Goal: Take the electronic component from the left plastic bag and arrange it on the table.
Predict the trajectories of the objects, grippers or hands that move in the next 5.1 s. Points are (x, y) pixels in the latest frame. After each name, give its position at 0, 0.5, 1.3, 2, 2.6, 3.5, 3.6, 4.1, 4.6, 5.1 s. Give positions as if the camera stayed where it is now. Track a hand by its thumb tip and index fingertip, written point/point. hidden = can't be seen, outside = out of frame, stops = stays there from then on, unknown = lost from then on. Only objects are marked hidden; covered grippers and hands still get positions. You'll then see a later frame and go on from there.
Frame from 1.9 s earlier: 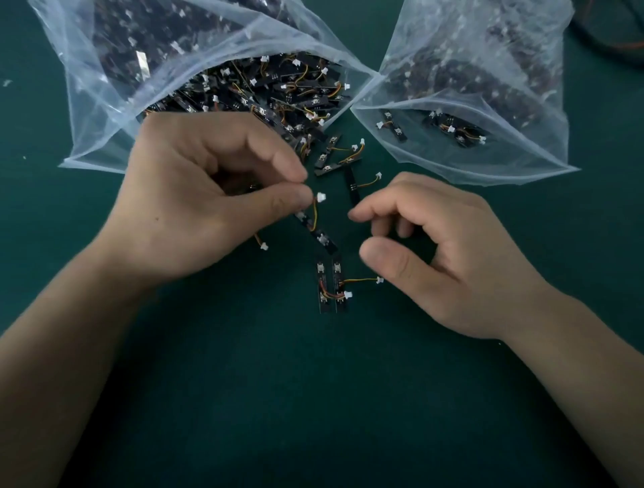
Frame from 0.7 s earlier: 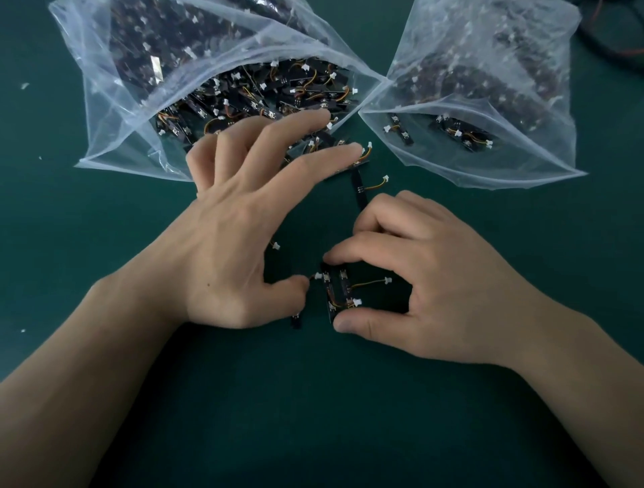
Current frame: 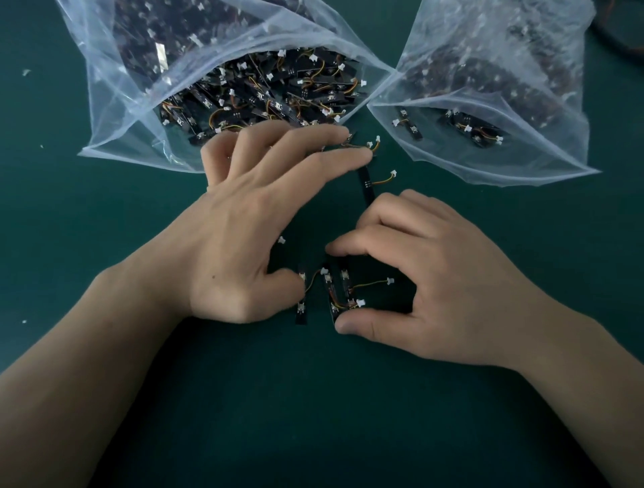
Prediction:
black circuit strip with orange wire: hidden hidden hidden hidden (275, 199) (262, 274) (249, 265) (252, 273) (279, 281) (282, 284)
black circuit strip with orange wire: hidden hidden hidden (279, 195) (292, 195) (288, 190) stops
black circuit strip with orange wire: (366, 184) (366, 184) (366, 184) (370, 185) (364, 174) (360, 170) (360, 170) (360, 170) hidden hidden
left hand: (290, 275)/(359, 158) (307, 288)/(362, 163) (277, 196)/(324, 177) (245, 185)/(276, 186) (258, 203)/(276, 177) (238, 244)/(250, 271) (247, 267)/(262, 280) (253, 284)/(285, 282) (256, 247)/(288, 236) (296, 267)/(295, 260)
right hand: (332, 319)/(335, 254) (332, 319)/(338, 259) (334, 316)/(338, 259) (404, 203)/(385, 174) (389, 175)/(391, 167) (360, 166)/(357, 151) (360, 165)/(357, 152) (362, 162)/(356, 151) (362, 164)/(357, 154) (363, 162)/(359, 139)

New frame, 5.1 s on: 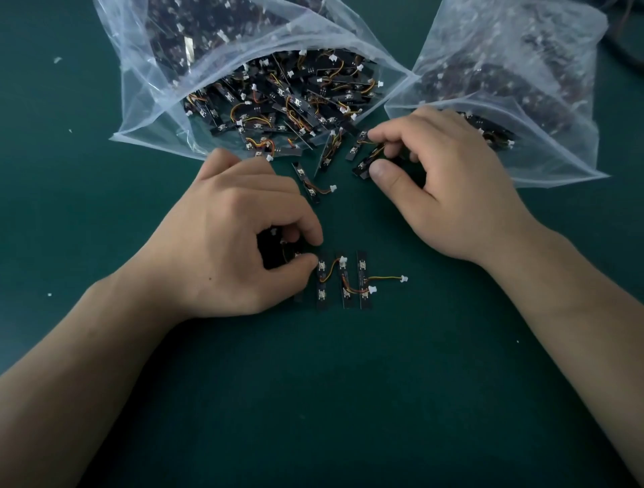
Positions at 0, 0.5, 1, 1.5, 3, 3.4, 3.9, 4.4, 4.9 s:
black circuit strip with orange wire: (298, 270) (304, 263) (276, 245) (290, 278) (297, 281) stops
black circuit strip with orange wire: (289, 200) (289, 200) (289, 200) (289, 200) (289, 200) (289, 200) (285, 201) (271, 202) (266, 280)
left hand: (311, 255)/(310, 249) (305, 270)/(282, 260) (257, 229)/(274, 235) (285, 285)/(297, 252) (350, 312)/(328, 251) (348, 280)/(330, 236) (258, 207)/(267, 185) (249, 210)/(276, 175) (261, 250)/(282, 241)

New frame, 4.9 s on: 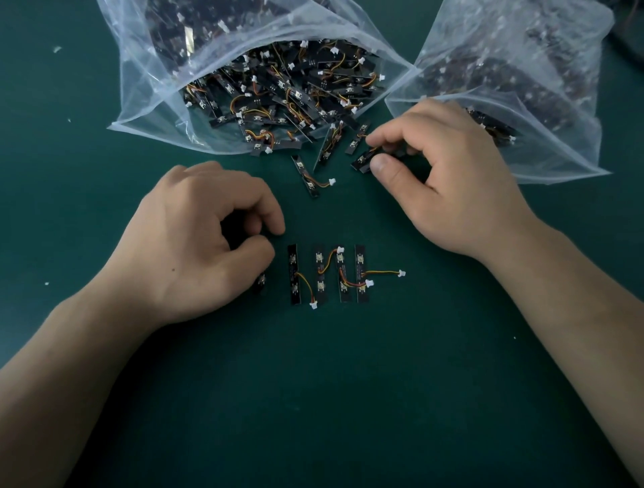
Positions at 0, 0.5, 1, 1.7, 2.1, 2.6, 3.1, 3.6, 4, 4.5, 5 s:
black circuit strip with orange wire: (262, 272) (259, 275) (271, 271) (286, 269) (286, 267) (286, 266) (289, 270) (286, 268) (285, 267) (286, 278) (276, 271)
left hand: (258, 243)/(279, 234) (255, 246)/(264, 237) (260, 283)/(285, 248) (278, 281)/(296, 245) (309, 277)/(297, 246) (300, 273)/(310, 252) (327, 324)/(302, 243) (324, 302)/(303, 241) (322, 302)/(304, 244) (301, 262)/(294, 225) (307, 280)/(295, 236)

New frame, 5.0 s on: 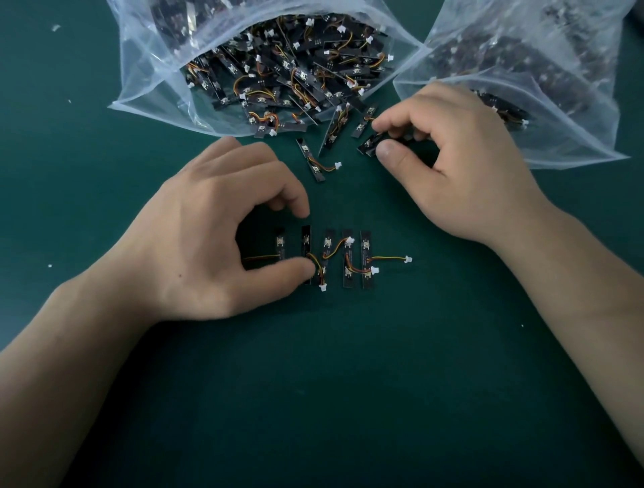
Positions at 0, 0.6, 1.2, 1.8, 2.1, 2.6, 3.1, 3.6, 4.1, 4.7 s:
black circuit strip with orange wire: (311, 160) (312, 163) (309, 167) (313, 165) (313, 158) (305, 175) (296, 171) (294, 173) (293, 185) (294, 183)
black circuit strip with orange wire: (335, 129) (335, 129) (329, 141) (357, 145) (372, 133) (341, 177) (355, 180) (332, 179) (324, 184) (313, 202)
left hand: (312, 264)/(300, 219) (301, 168)/(299, 150) (299, 166)/(309, 163) (289, 175)/(324, 142) (295, 168)/(320, 149) (279, 163)/(287, 163) (290, 166)/(297, 158) (292, 165)/(302, 156) (270, 164)/(296, 154) (276, 164)/(295, 153)
right hand: (386, 140)/(379, 126) (385, 141)/(381, 124) (354, 147)/(331, 116) (363, 150)/(353, 140) (375, 127)/(369, 125) (363, 159)/(349, 159) (397, 155)/(374, 164) (364, 170)/(351, 176) (349, 181)/(330, 190) (344, 190)/(323, 202)

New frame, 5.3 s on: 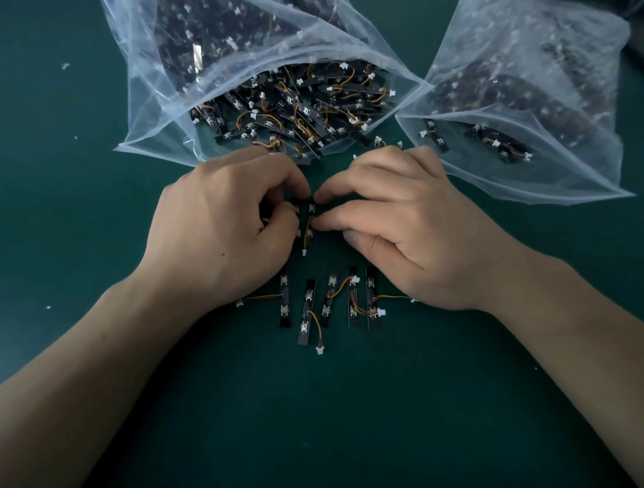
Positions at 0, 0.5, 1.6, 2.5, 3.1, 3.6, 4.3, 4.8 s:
black circuit strip with orange wire: (307, 312) (307, 311) (309, 296) stops
black circuit strip with orange wire: (297, 221) hidden (296, 222) (296, 219) (291, 218) (290, 209) stops
black circuit strip with orange wire: hidden hidden (359, 168) (356, 200) (350, 214) (339, 227) stops
left hand: (278, 204)/(304, 190) (291, 201)/(309, 178) (281, 192)/(310, 182) (285, 200)/(313, 184) (277, 197)/(307, 172) (274, 206)/(313, 186) (267, 209)/(314, 190) (267, 209)/(314, 189)
right hand: (348, 221)/(320, 223) (281, 351)/(335, 276) (343, 210)/(362, 216) (354, 214)/(356, 192) (351, 220)/(348, 200) (336, 228)/(339, 212) (390, 186)/(395, 171) (387, 191)/(396, 158)

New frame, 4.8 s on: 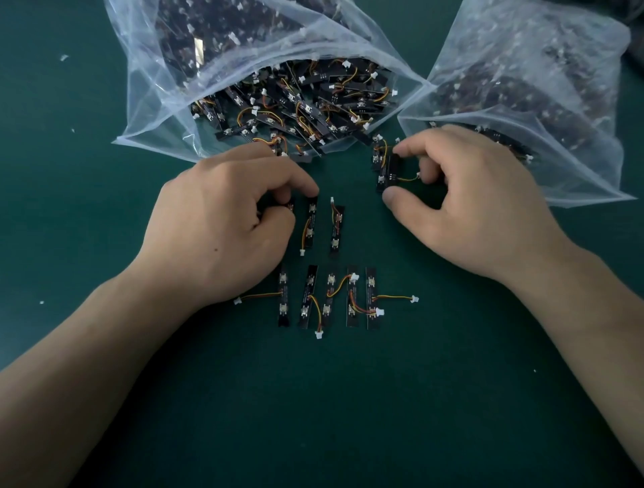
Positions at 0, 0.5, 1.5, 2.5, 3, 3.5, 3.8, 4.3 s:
black circuit strip with orange wire: (391, 174) (356, 227) stops
black circuit strip with orange wire: (377, 154) (377, 154) (382, 167) (409, 133) (423, 132) (395, 196) (391, 202) (392, 201)
left hand: (267, 207)/(314, 188) (269, 208)/(314, 190) (301, 205)/(315, 191) (293, 194)/(312, 184) (295, 195)/(314, 185) (296, 196)/(315, 185) (307, 202)/(325, 184) (339, 236)/(350, 223)
right hand: (387, 191)/(397, 158) (399, 239)/(371, 235) (390, 181)/(379, 164) (419, 150)/(423, 145) (439, 127)/(437, 111) (415, 180)/(397, 176) (416, 187)/(388, 190) (415, 181)/(389, 185)

